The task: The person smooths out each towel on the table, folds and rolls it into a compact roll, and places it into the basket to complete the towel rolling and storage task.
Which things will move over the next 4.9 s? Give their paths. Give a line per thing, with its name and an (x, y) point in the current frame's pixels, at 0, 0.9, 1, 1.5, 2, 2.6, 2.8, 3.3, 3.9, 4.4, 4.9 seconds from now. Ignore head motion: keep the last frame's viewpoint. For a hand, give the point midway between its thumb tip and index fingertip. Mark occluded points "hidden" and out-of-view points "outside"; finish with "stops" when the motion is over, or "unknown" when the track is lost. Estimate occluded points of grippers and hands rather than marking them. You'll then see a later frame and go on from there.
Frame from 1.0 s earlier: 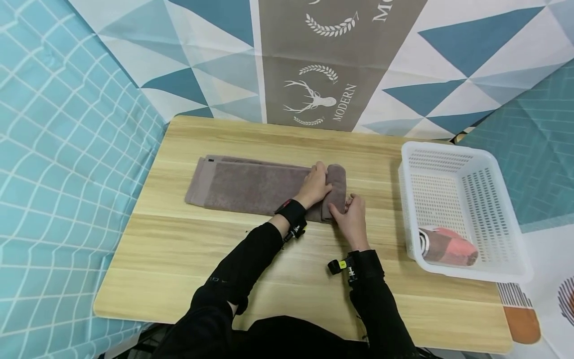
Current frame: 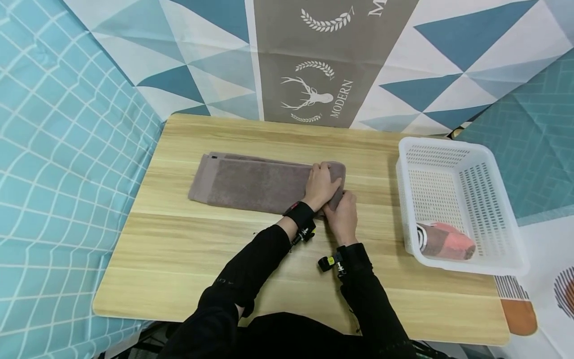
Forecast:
mauve gray towel: (267, 184) (276, 191) (276, 191) (275, 191) (276, 190) (286, 191) stops
right hand: (328, 196) (327, 197) (324, 195) (332, 197) (330, 201) (337, 201) (339, 201) (331, 198) stops

